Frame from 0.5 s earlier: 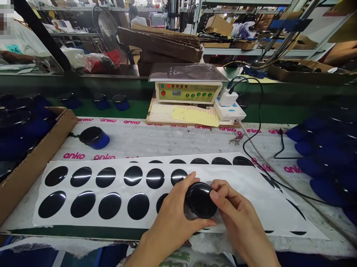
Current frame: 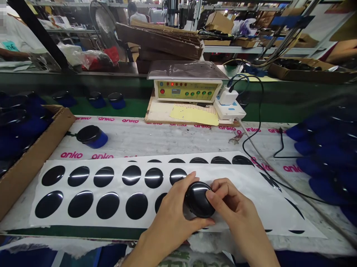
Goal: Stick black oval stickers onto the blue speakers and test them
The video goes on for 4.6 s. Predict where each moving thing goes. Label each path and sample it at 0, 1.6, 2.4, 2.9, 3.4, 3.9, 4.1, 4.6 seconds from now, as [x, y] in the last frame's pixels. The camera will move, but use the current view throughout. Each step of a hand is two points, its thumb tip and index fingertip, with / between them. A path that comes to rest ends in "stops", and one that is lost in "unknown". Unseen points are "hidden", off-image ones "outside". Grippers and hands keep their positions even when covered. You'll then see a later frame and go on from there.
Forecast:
blue speaker with black top: [199, 201] [109, 98] stops
blue speaker with black top: [92, 136] [92, 136] [145, 181] [177, 196] [180, 196] stops
black oval sticker: [201, 198] [108, 93] stops
black oval sticker: [178, 177] [178, 177] [187, 185] [194, 194] [187, 193] [186, 193] stops
left hand: [209, 222]/[194, 174] [127, 109]/[123, 102] [155, 178]/[143, 157] [193, 211]/[177, 167] [191, 209]/[175, 166] [191, 207]/[175, 167] [190, 206]/[175, 167] [188, 204]/[175, 167]
right hand: [208, 190]/[217, 205] [202, 200]/[200, 174] [185, 185]/[181, 190] [206, 181]/[211, 197] [195, 183]/[201, 197] [192, 182]/[199, 196] [193, 182]/[200, 195] [196, 181]/[210, 191]

